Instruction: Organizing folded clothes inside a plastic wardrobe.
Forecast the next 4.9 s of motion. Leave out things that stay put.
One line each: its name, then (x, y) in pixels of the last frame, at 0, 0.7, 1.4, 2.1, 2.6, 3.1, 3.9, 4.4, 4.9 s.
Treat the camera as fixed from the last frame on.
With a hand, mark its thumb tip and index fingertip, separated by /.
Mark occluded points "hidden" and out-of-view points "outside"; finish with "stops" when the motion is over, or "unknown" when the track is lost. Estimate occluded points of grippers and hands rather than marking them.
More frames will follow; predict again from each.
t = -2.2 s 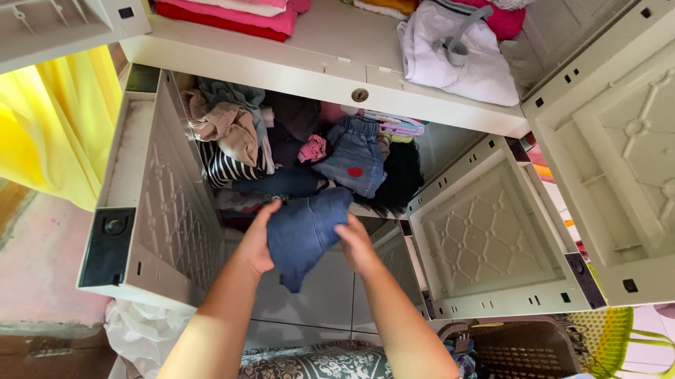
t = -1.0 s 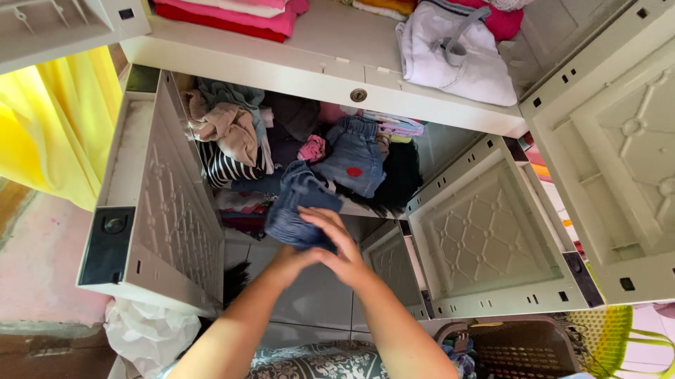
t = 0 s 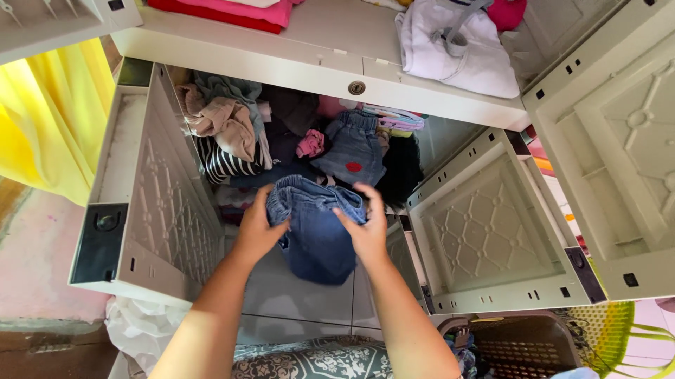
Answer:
dark blue drawstring denim pants: (316, 230) (293, 233) (305, 248) (310, 236) (311, 244) (300, 234) (307, 245) (318, 221) (301, 224)
left hand: (290, 219)/(275, 186) (268, 194)/(260, 180) (313, 230)/(295, 190) (269, 220)/(276, 220) (269, 230)/(265, 215) (272, 211)/(268, 195) (278, 206)/(267, 200) (318, 219)/(307, 206) (299, 214)/(287, 178)
right hand: (335, 211)/(351, 192) (332, 233)/(340, 216) (313, 237)/(321, 226) (372, 207)/(369, 200) (352, 232)/(358, 207) (354, 228)/(367, 219) (352, 210)/(363, 200) (326, 222)/(338, 204) (322, 218)/(344, 187)

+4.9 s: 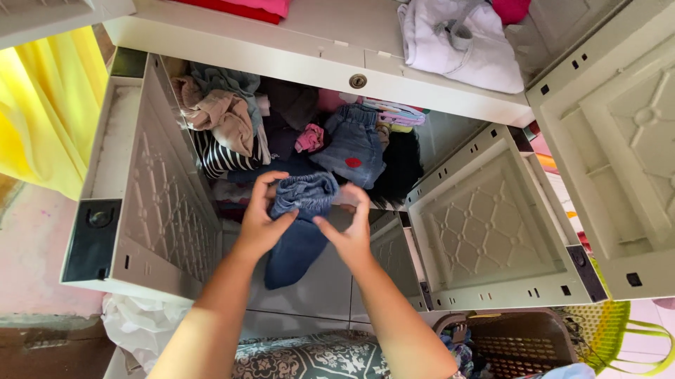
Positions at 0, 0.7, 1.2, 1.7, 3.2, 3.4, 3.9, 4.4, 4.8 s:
dark blue drawstring denim pants: (299, 223) (309, 242) (289, 215) (287, 220) (279, 210) (287, 223) (292, 231) (280, 225) (273, 227)
left hand: (297, 213)/(285, 176) (288, 209)/(291, 203) (258, 199)/(270, 188) (245, 188)/(256, 174) (223, 184)/(255, 175) (236, 190)/(265, 178) (273, 207)/(301, 203) (269, 198)/(294, 191) (271, 202)/(294, 200)
right hand: (320, 216)/(342, 185) (340, 216)/(340, 196) (341, 208)/(328, 218) (340, 220)/(335, 197) (348, 221)/(346, 212) (357, 216)/(351, 209) (346, 202)/(357, 183) (309, 227)/(324, 192) (315, 227)/(321, 197)

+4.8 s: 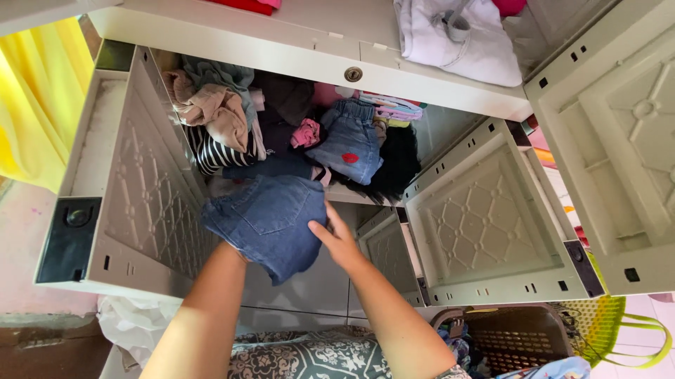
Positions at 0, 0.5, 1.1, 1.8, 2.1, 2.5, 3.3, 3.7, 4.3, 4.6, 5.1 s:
dark blue drawstring denim pants: (270, 223) (270, 229) (307, 220) (309, 229) (293, 220) (284, 210) (307, 224) (314, 225) (317, 231) (313, 227) (305, 213)
left hand: (268, 198)/(291, 196) (276, 207)/(294, 209) (248, 184)/(302, 195) (280, 203)/(299, 198) (251, 187)/(273, 180) (237, 180)/(264, 170) (278, 192)/(301, 193) (293, 223)/(282, 204) (293, 203)/(292, 182) (275, 183)/(276, 180) (289, 225)/(288, 168)
right hand: (312, 224)/(319, 193) (315, 235)/(307, 236) (340, 205)/(328, 195) (334, 215)/(331, 198) (315, 270)/(306, 244) (312, 285)/(304, 266) (331, 226)/(337, 203) (338, 215)/(342, 196) (337, 204)/(364, 175) (329, 215)/(351, 171) (322, 236)/(338, 176)

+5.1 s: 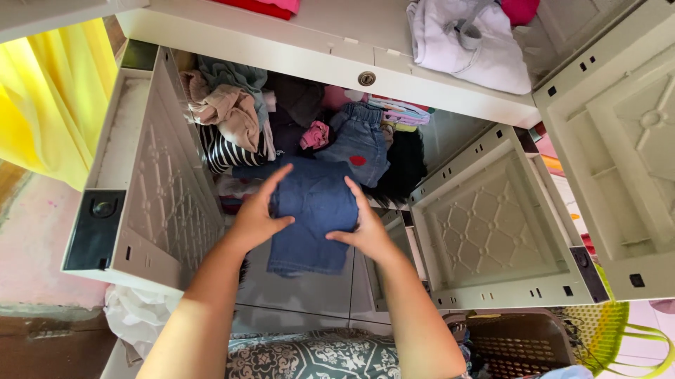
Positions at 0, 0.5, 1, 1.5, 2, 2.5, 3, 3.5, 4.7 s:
dark blue drawstring denim pants: (311, 214) (329, 188) (302, 220) (302, 230) (316, 220) (314, 222) (318, 226) (316, 218) (399, 16)
left hand: (295, 225)/(296, 170) (270, 199)/(304, 217) (256, 192)/(259, 176) (256, 206)/(260, 163) (276, 207)/(293, 188) (283, 216)/(291, 185) (285, 214)/(293, 192) (271, 191)/(282, 195) (377, 7)/outside
right hand: (327, 237)/(344, 179) (345, 220)/(358, 205) (322, 232)/(338, 202) (330, 257)/(335, 231) (336, 205)/(347, 196) (344, 207)/(339, 201) (341, 215)/(334, 209) (338, 214)/(337, 202) (441, 26)/outside

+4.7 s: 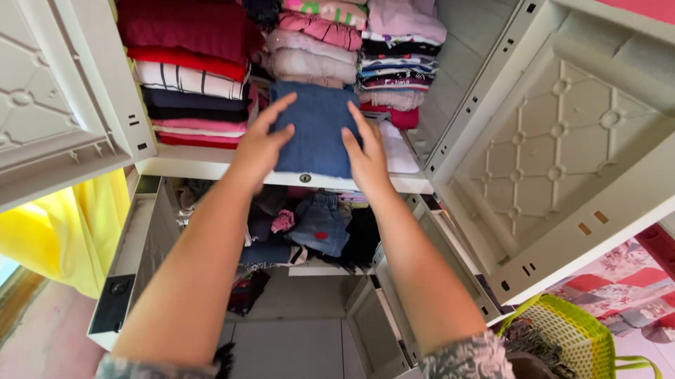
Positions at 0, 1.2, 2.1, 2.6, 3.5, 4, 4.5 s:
dark blue drawstring denim pants: (313, 132) (309, 133) (300, 153) stops
light blue jeans with red patches: (322, 224) (322, 224) (322, 224) (315, 220) (249, 267) (272, 276) (279, 272)
left hand: (295, 131)/(296, 97) (302, 116)/(298, 105) (283, 275)/(297, 268) (288, 276)/(299, 266) (275, 261)/(292, 253) (230, 280)/(249, 269) (213, 294)/(232, 279)
right hand: (344, 131)/(351, 105) (315, 124)/(316, 106) (335, 252)/(342, 245) (333, 239)/(335, 238) (278, 302)/(314, 260) (355, 263)/(349, 260) (376, 256)/(371, 251)

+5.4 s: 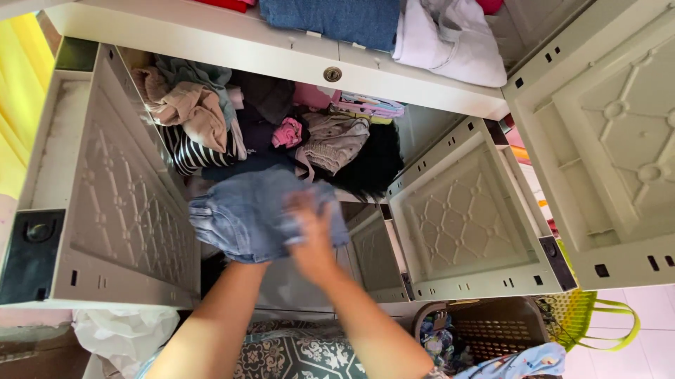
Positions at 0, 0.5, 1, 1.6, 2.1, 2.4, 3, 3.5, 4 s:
left hand: (251, 213)/(268, 192) (254, 221)/(268, 199) (255, 222)/(269, 203) (210, 230)/(233, 209) (247, 209)/(270, 191) (249, 208)/(273, 192) (250, 216)/(272, 202) (239, 209)/(265, 192) (222, 201)/(251, 185)
right hand: (292, 234)/(288, 210) (262, 243)/(284, 199) (260, 257)/(261, 220) (337, 199)/(323, 200) (327, 201)/(332, 193) (270, 249)/(275, 204) (252, 262)/(247, 222) (280, 236)/(283, 216) (331, 207)/(315, 212)

